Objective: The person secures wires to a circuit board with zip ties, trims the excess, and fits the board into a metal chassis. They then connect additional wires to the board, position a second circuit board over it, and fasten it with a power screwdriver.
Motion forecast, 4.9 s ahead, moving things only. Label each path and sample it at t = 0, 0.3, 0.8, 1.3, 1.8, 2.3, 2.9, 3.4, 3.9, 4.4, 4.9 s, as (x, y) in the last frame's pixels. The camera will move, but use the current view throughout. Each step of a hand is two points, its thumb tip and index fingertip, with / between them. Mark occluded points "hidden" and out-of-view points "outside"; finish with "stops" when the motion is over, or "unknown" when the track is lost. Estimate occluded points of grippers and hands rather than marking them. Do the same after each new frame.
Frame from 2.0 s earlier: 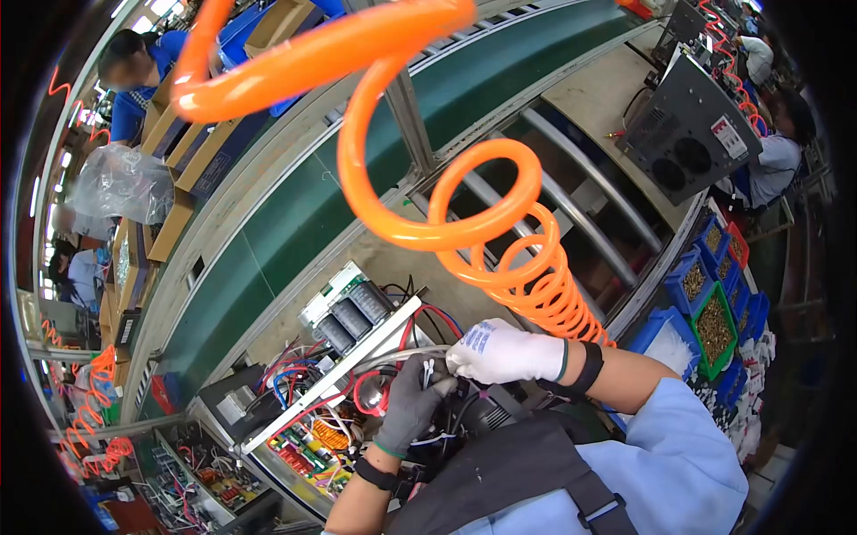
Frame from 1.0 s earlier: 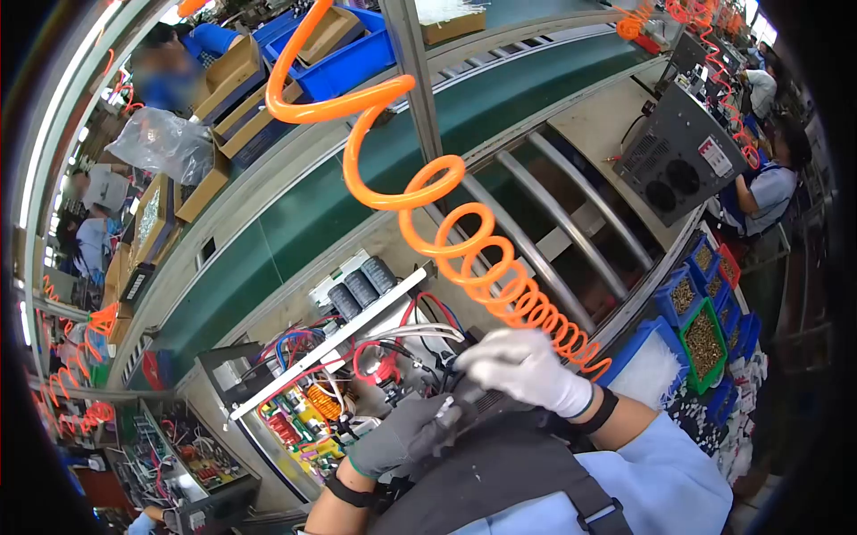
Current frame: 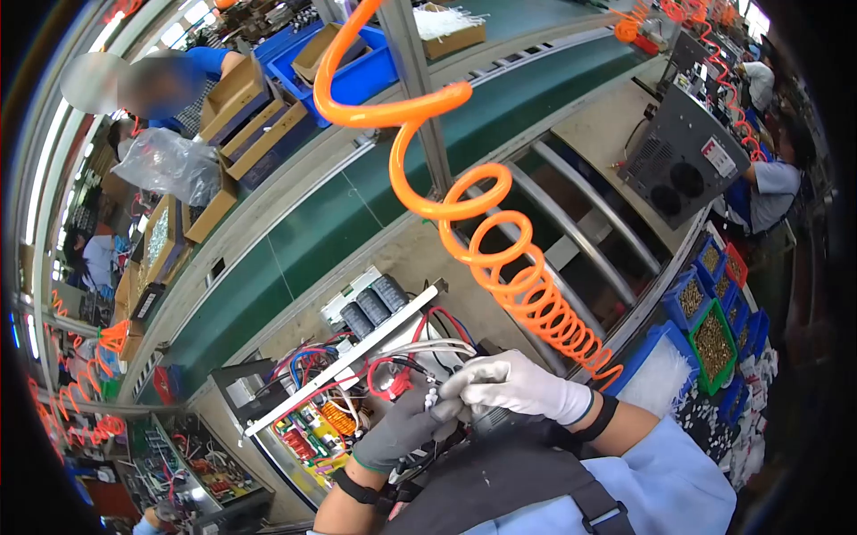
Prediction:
left hand: (455, 402)/(462, 415) (437, 373)/(446, 355) (457, 395)/(452, 376) (453, 390)/(450, 373) (453, 390)/(450, 371) (452, 392)/(451, 371) (448, 385)/(453, 366) (450, 366)/(454, 353) (459, 371)/(459, 367) stops
right hand: (466, 395)/(445, 390) (507, 399)/(495, 387) (504, 416)/(494, 399) (486, 416)/(482, 406) (482, 421)/(478, 409) (472, 407)/(470, 397) (474, 403)/(468, 391) (465, 379)/(464, 371) (464, 366)/(461, 348) (464, 373)/(463, 355) (466, 368)/(466, 357)

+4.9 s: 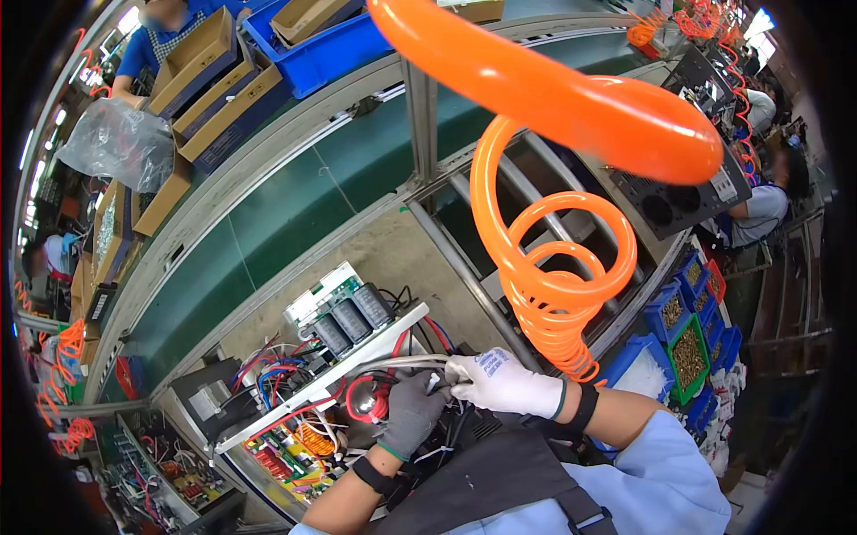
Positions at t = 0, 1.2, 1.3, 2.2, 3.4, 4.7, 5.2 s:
metal chassis with circuit boards: (337, 403) (337, 403) (337, 403) (337, 403) (337, 403) (346, 420) (349, 453)
left hand: (449, 390)/(443, 380) (445, 396)/(446, 390) (445, 401)/(449, 391) (446, 414)/(454, 392) outside/(275, 526) (193, 425)/(193, 413) (204, 502)/(197, 498)
right hand: (457, 392)/(456, 377) (454, 392)/(455, 391) (461, 385)/(460, 385) (446, 418)/(448, 416) (648, 452)/(662, 430) (512, 421)/(515, 413) (529, 444)/(532, 437)

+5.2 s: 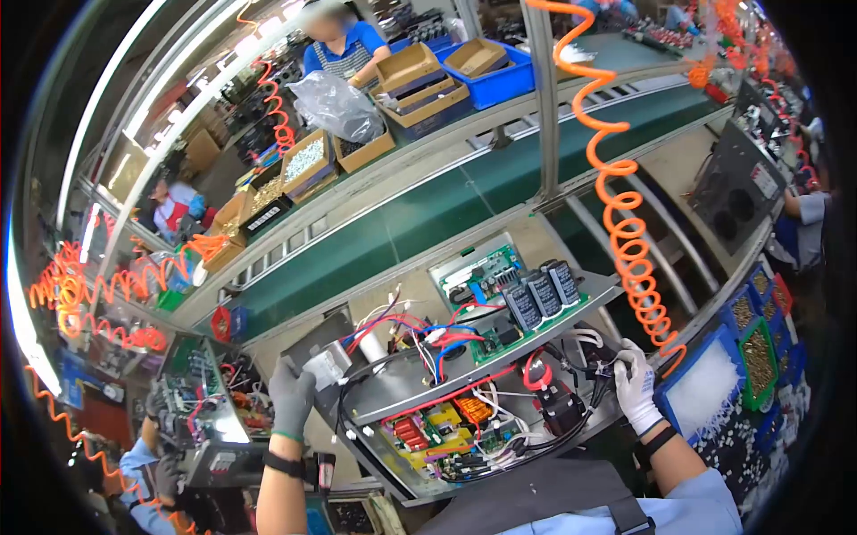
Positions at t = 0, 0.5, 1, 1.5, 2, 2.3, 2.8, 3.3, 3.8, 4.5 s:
metal chassis with circuit boards: (462, 374) (464, 390) (466, 379) (468, 367) (478, 383) (468, 387) (458, 383) stops
left hand: (304, 374)/(297, 371) (321, 439)/(297, 400) (321, 427)/(306, 394) (331, 374)/(320, 349) (353, 436)/(339, 416) (353, 467)/(329, 449) (427, 480)/(419, 464) (452, 484)/(453, 476) (410, 512)/(415, 502) (430, 467)/(435, 461)
right hand: (620, 367)/(623, 358) (635, 378)/(637, 375) (634, 392)/(627, 396) (630, 405)/(621, 392) (634, 385)/(621, 376) (633, 389)/(624, 382) (612, 393)/(618, 374) (617, 374)/(607, 367) (500, 412)/(488, 400) (484, 419)/(491, 409)

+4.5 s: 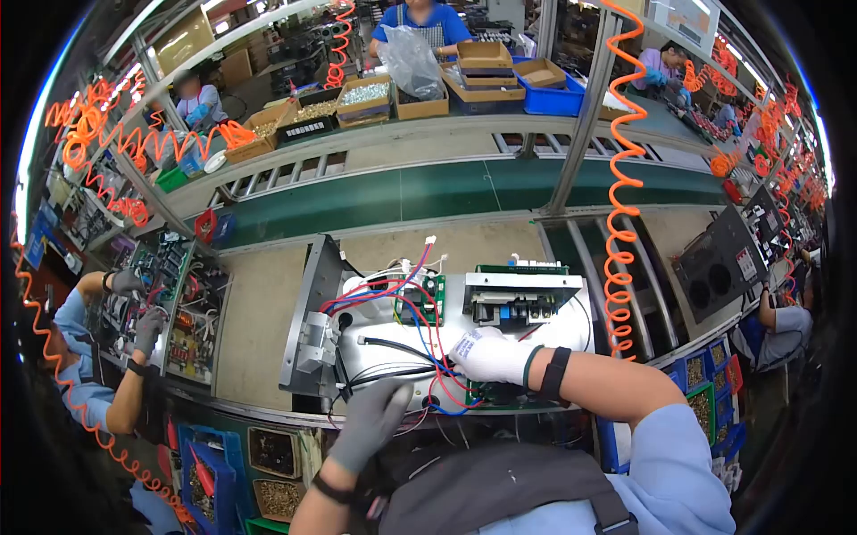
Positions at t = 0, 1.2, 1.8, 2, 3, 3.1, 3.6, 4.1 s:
thick black cable with white connectors: (399, 346) (459, 363) (475, 343) (486, 338) (497, 323) (505, 320) stops
thin black wire with white connector: hidden hidden (370, 278) (404, 291) (458, 250) (468, 250) (455, 247) (446, 244)
red and blue wire bundle: (386, 290) (354, 309) (367, 301) stops
left hand: (406, 393)/(407, 392) (404, 388)/(421, 394) (471, 366)/(478, 350) (446, 333)/(458, 335) (503, 328)/(503, 335) (496, 328)/(497, 329) (465, 300)/(463, 269) (463, 301)/(461, 272)
right hand: (459, 369)/(466, 363) (461, 346)/(462, 352) (475, 336)/(477, 320) (510, 293)/(508, 289) (510, 292)/(494, 281) (526, 282)/(514, 279) (510, 314)/(508, 319) (510, 311)/(509, 317)

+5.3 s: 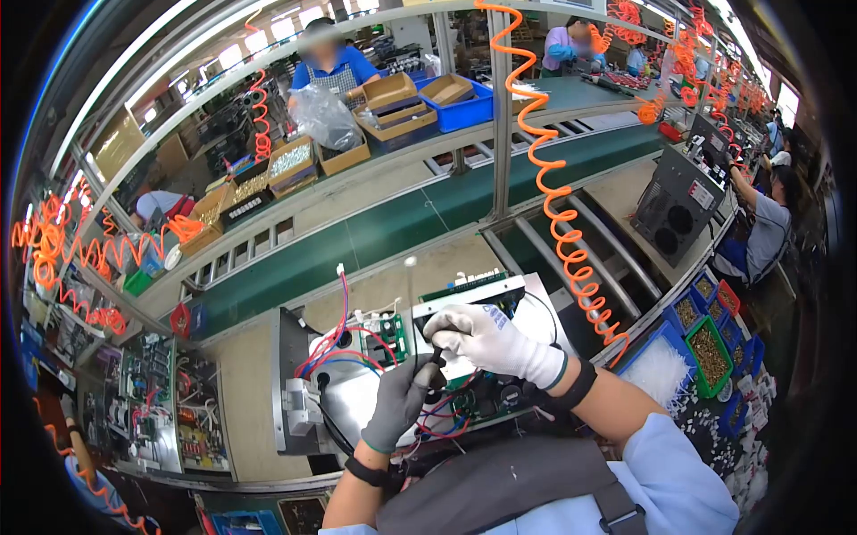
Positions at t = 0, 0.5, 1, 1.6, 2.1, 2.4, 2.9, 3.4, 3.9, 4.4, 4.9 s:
thin black wire with white connector: (412, 310) (401, 293) hidden hidden hidden hidden (381, 318) (398, 333) (415, 347) (432, 361) (458, 356)
left hand: (435, 366)/(439, 366) (413, 352)/(419, 357) (433, 359)/(437, 364) (435, 358)/(439, 358) (445, 346)/(448, 359) (452, 363)/(450, 359) (439, 344)/(440, 345) (446, 398)/(446, 383) (427, 379)/(423, 365) (420, 374)/(425, 353) (375, 362)/(389, 361)
right hand: (437, 340)/(431, 338) (433, 341)/(425, 318) (548, 350)/(563, 329) (555, 353)/(571, 339) (555, 353)/(571, 337) (555, 351)/(569, 342) (553, 351)/(566, 341) (490, 385)/(479, 371) (476, 381)/(475, 361) (449, 399)/(444, 366) (475, 392)/(467, 373)

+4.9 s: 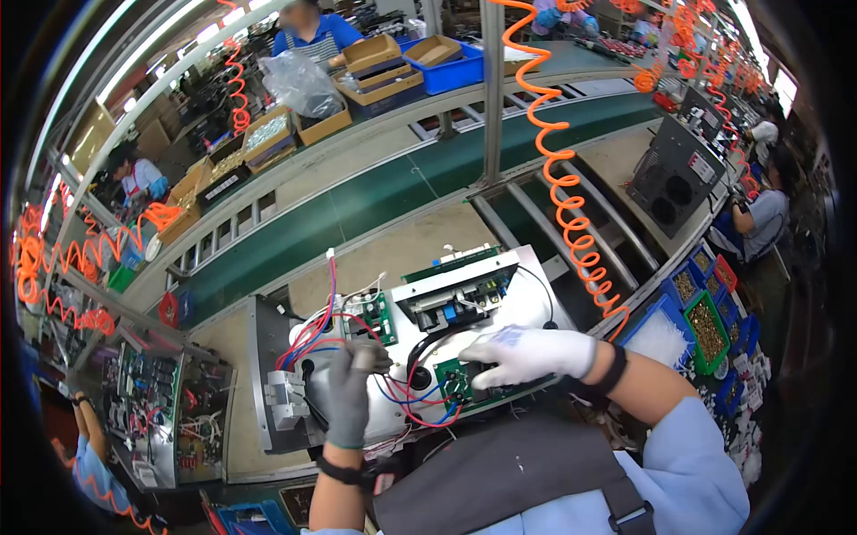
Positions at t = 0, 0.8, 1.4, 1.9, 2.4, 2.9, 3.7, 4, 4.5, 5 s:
thin black wire with white connector: (454, 337) (515, 325) (499, 328) (533, 340) (496, 339) (494, 338) (487, 344) (490, 337) (493, 331) hidden
left hand: (365, 350)/(379, 347) (488, 372)/(482, 370) (498, 321)/(502, 309) (498, 321)/(498, 305) (512, 343)/(508, 326) (506, 347)/(500, 330) (499, 352)/(493, 333) (498, 350)/(494, 331) (496, 356)/(493, 348) (412, 369)/(410, 366)
right hand: (474, 378)/(464, 356) (540, 295)/(518, 288) (502, 328)/(497, 327) (521, 313)/(523, 316) (496, 311)/(497, 309) (493, 314)/(497, 315) (482, 314)/(486, 317) (492, 313)/(498, 313) (502, 321)/(503, 324) (483, 344)/(488, 337)

